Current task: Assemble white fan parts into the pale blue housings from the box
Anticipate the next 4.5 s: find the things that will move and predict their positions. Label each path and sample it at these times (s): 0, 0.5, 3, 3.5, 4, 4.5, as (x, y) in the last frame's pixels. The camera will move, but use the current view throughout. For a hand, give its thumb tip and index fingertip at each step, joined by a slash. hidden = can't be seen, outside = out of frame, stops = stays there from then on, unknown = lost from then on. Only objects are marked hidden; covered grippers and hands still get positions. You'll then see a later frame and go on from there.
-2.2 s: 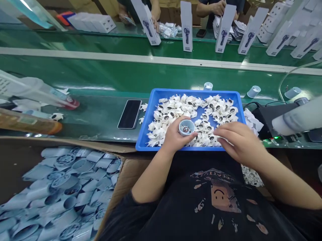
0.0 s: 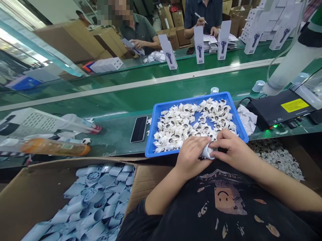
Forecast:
translucent dispenser bottle with green lid: (294, 59) (294, 59) (300, 118) (293, 108) (284, 97) (296, 94)
pale blue housing: (207, 151) (197, 141) (208, 92) stops
white plastic fan part: (211, 151) (198, 139) hidden hidden hidden hidden
left hand: (213, 153)/(214, 140) (202, 148)/(198, 132) unknown
right hand: (211, 152)/(207, 149) (218, 157)/(218, 160) (304, 123)/outside unknown

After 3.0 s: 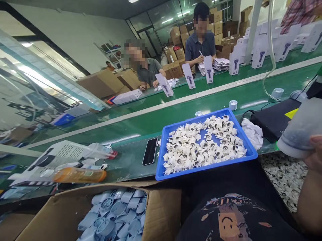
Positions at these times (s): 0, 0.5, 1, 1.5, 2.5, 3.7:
translucent dispenser bottle with green lid: (304, 127) (293, 119) (280, 110) (288, 108) (277, 88) (277, 88)
pale blue housing: hidden hidden hidden (250, 180) (189, 153) (189, 161)

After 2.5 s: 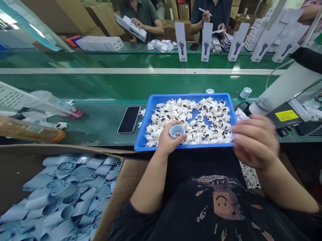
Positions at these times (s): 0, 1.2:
pale blue housing: (177, 131) (176, 138)
left hand: (187, 133)/(180, 123) (180, 145)/(173, 127)

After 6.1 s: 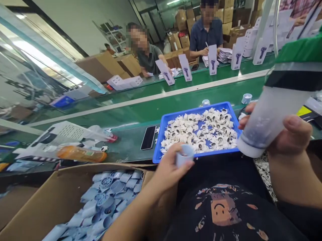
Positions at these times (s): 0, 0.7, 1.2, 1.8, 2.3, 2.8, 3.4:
translucent dispenser bottle with green lid: (277, 100) (281, 106) (269, 109) (238, 103) stops
pale blue housing: (185, 155) (239, 166) (228, 155) (184, 142) (191, 135) (191, 142) (203, 150)
white plastic fan part: hidden hidden hidden hidden (217, 131) (208, 136) (207, 140)
left hand: (186, 160)/(180, 153) (255, 171)/(246, 158) (233, 163)/(231, 142) (192, 142)/(187, 135) (201, 138)/(193, 129) (197, 147)/(188, 132) (208, 154)/(205, 139)
right hand: (282, 117)/(254, 106) (278, 111)/(259, 96) (296, 108)/(268, 105) (214, 133)/(213, 135) (214, 131)/(218, 132) (207, 136)/(207, 134) (206, 150)/(203, 150)

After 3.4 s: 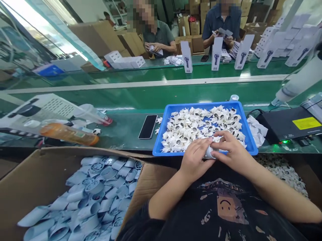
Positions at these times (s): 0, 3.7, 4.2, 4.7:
cardboard box of pale blue housings: (83, 197) outside (80, 233) (102, 207)
right hand: (213, 151)/(209, 150) (150, 148)/(150, 144) (125, 149)/(131, 146) (125, 145)/(130, 145)

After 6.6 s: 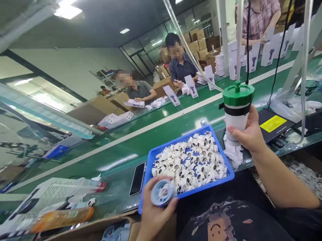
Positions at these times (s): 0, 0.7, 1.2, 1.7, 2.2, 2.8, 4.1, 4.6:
translucent dispenser bottle with green lid: (237, 112) (223, 123) (226, 123) (230, 139) (230, 139) (230, 139) (230, 139) hidden
pale blue housing: (163, 193) (217, 180) (211, 179) (164, 182) (167, 181) (189, 179) (190, 127) (190, 127)
white plastic fan part: hidden hidden hidden hidden (188, 156) (197, 176) hidden hidden
left hand: (171, 198)/(157, 178) (233, 186)/(226, 173) (223, 189)/(216, 163) (176, 182)/(169, 171) (180, 180)/(166, 172) (200, 181)/(195, 167) unknown
right hand: (226, 128)/(242, 103) (204, 142)/(214, 123) (212, 140)/(213, 126) (186, 165)/(186, 160) (190, 163)/(191, 159) (196, 177)/(193, 176) (244, 168)/(237, 163) unknown

